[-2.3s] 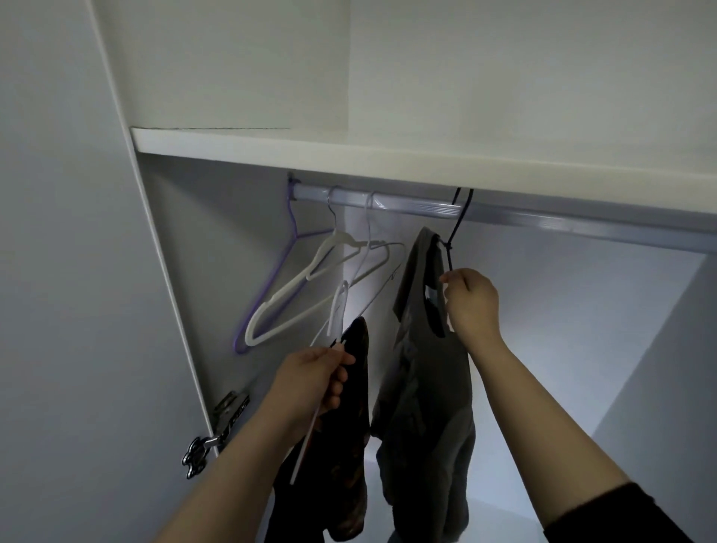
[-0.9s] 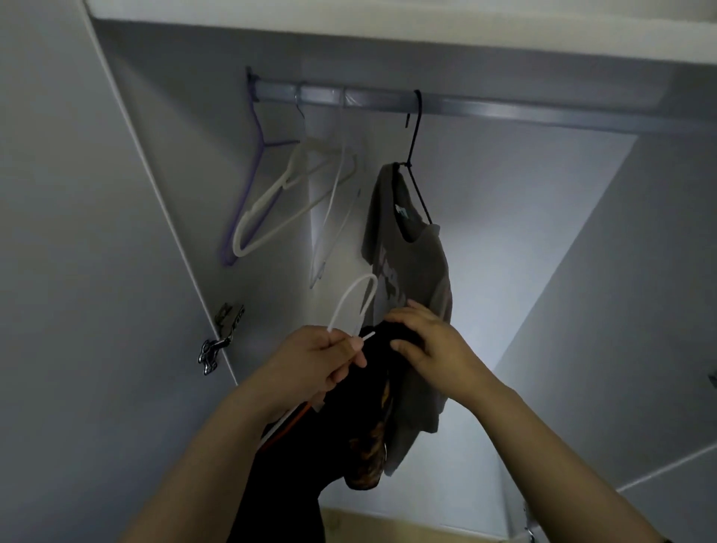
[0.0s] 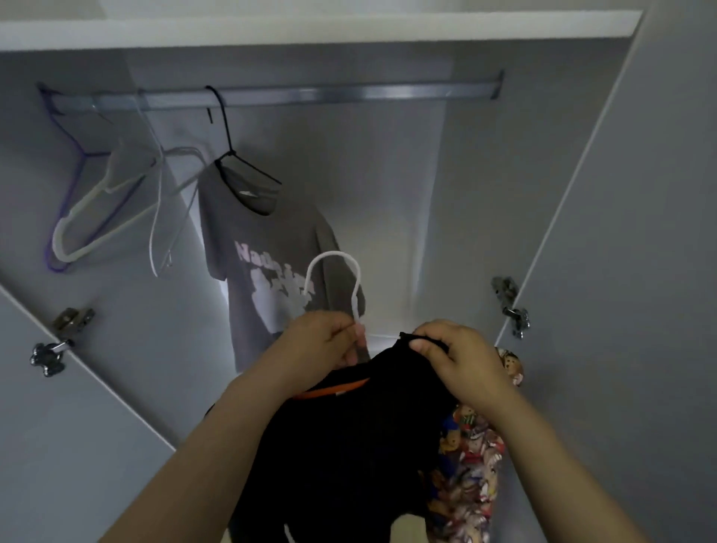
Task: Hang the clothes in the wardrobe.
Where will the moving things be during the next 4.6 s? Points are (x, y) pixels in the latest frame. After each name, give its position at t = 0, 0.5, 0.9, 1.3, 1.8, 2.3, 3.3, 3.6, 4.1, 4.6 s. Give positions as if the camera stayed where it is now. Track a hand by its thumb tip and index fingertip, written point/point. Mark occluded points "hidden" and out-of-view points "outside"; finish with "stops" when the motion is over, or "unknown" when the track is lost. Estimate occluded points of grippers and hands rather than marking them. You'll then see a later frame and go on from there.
gray T-shirt on black hanger: (274, 269) (274, 269) (274, 269) (268, 305) (242, 267) (236, 273) (180, 216) (180, 216) (180, 216) hidden
black and patterned outfit on white hanger: (370, 448) (437, 406) (408, 370) (372, 317) (322, 257) (308, 272) (304, 295) stops
left hand: (358, 323)/(360, 348) (353, 292)/(354, 280) (297, 250)/(298, 233) (249, 225)/(265, 207) (229, 229)/(232, 215) (230, 227)/(234, 213) (227, 248)/(223, 229) (235, 271)/(232, 252) (358, 309)/(363, 290) (536, 421)/(557, 408)
right hand: (412, 339)/(406, 343) (472, 326)/(473, 352) (409, 287)/(415, 304) (361, 225)/(355, 232) (308, 149)/(302, 154) (282, 171)/(279, 177) (279, 230)/(286, 220) (296, 264)/(299, 254) (436, 313)/(434, 300) (650, 497)/(656, 482)

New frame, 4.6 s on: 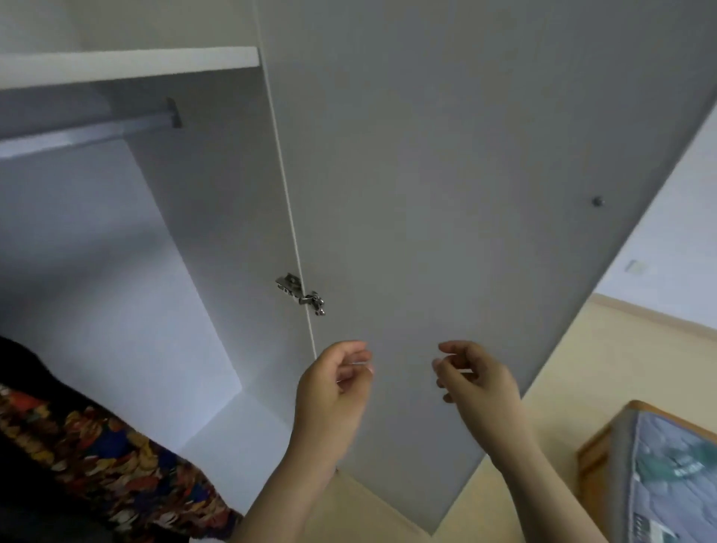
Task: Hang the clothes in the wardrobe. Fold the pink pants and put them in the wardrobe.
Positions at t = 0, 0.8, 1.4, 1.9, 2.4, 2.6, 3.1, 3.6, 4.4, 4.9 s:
left hand: (368, 367)/(373, 348) outside outside outside outside outside outside outside outside outside
right hand: (439, 358)/(437, 347) outside outside outside outside outside outside outside outside outside

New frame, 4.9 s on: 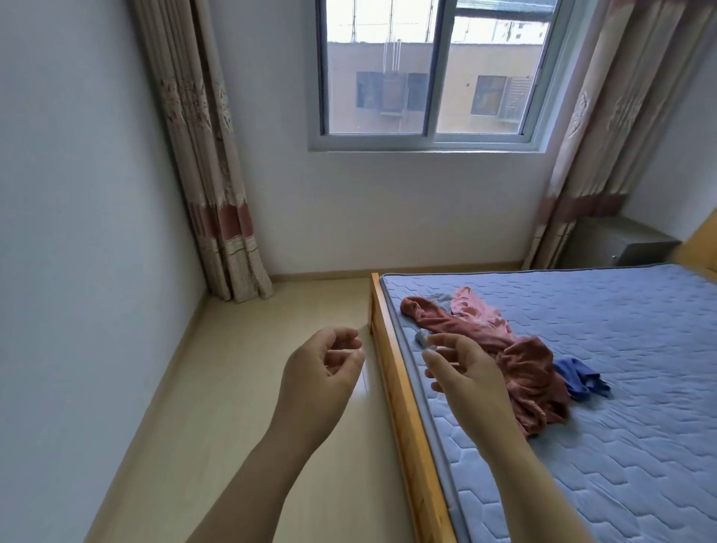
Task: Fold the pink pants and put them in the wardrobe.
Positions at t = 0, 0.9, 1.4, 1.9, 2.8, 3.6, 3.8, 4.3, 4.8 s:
dark pink fleece pants: (518, 364) (518, 364) (518, 364) (518, 364) (518, 364) (506, 358) (506, 360) (505, 352) (518, 336)
left hand: (362, 350)/(364, 333) (421, 265)/(424, 259) (473, 269)/(476, 264) (491, 275)/(496, 272) (495, 314)/(499, 315) (498, 371)/(510, 371) (498, 369)/(509, 369) (516, 359)/(511, 356) (551, 312)/(545, 310)
right hand: (426, 350)/(426, 338) (472, 298)/(474, 292) (521, 306)/(522, 301) (527, 315)/(529, 310) (530, 354)/(531, 356) (522, 398)/(535, 396) (526, 398)/(534, 399) (529, 395)/(532, 396) (538, 354)/(545, 359)

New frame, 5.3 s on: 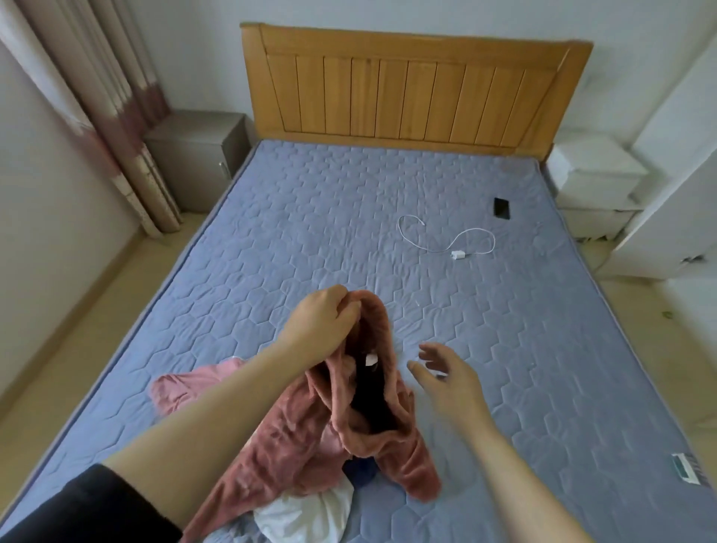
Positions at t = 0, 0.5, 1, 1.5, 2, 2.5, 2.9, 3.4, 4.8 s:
dark pink fleece pants: (336, 414) (346, 373) (349, 335) (385, 330) (398, 313) (359, 306) (395, 138) (436, 95) (357, 166)
left hand: (353, 302)/(338, 318) (367, 179)/(348, 206) (282, 85)/(291, 121) (226, 165)/(243, 150) (297, 225)/(239, 218) (214, 78)/(154, 94) outside unknown
right hand: (408, 363)/(415, 347) (405, 285)/(408, 264) (474, 252)/(479, 263) (521, 190)/(511, 197) (581, 47)/(548, 78) (490, 199)/(479, 152) outside outside outside

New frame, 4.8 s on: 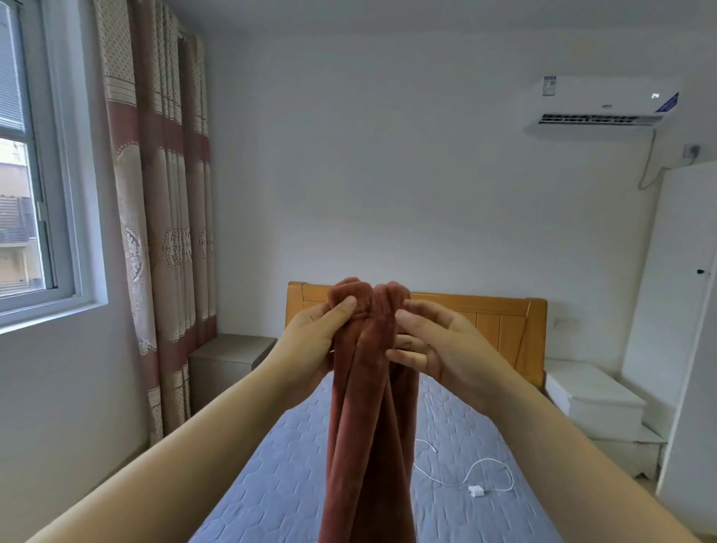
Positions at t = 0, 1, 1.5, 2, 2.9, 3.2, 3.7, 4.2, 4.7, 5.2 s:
dark pink fleece pants: (372, 431) (344, 457) (365, 461) (374, 454) (372, 436) (371, 441) (331, 490) (363, 503) (390, 530) outside
left hand: (353, 302)/(368, 311) (330, 342)/(354, 328) (328, 351)/(349, 340) (316, 340)/(354, 323) (337, 314)/(347, 301) (351, 328)/(342, 255) (347, 335)/(338, 323) (341, 310)/(334, 296) (361, 319)/(351, 302) (424, 367)/(423, 366)
right hand: (395, 314)/(387, 306) (363, 399)/(348, 380) (382, 392)/(400, 400) (417, 364)/(415, 347) (411, 330)/(401, 322) (379, 325)/(366, 317) (393, 387)/(390, 386) (415, 466)/(422, 490) (429, 497)/(422, 515) (609, 521)/(606, 509)

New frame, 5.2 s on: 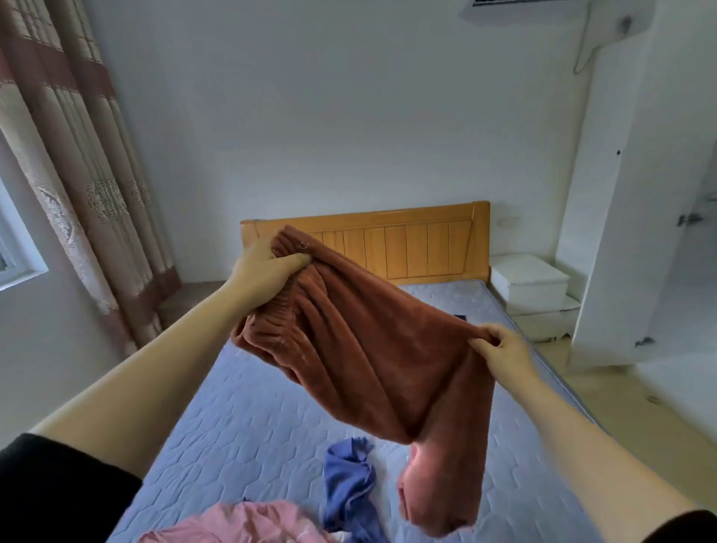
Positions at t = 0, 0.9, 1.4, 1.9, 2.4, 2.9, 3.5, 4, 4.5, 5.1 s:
dark pink fleece pants: (387, 364) outside outside outside outside outside outside outside outside outside
left hand: (309, 252)/(308, 252) (248, 527)/(243, 533) (209, 534)/(201, 539) outside outside outside outside outside outside outside
right hand: (470, 343)/(464, 334) outside (357, 519)/(358, 521) (289, 533)/(298, 541) outside outside outside outside outside outside

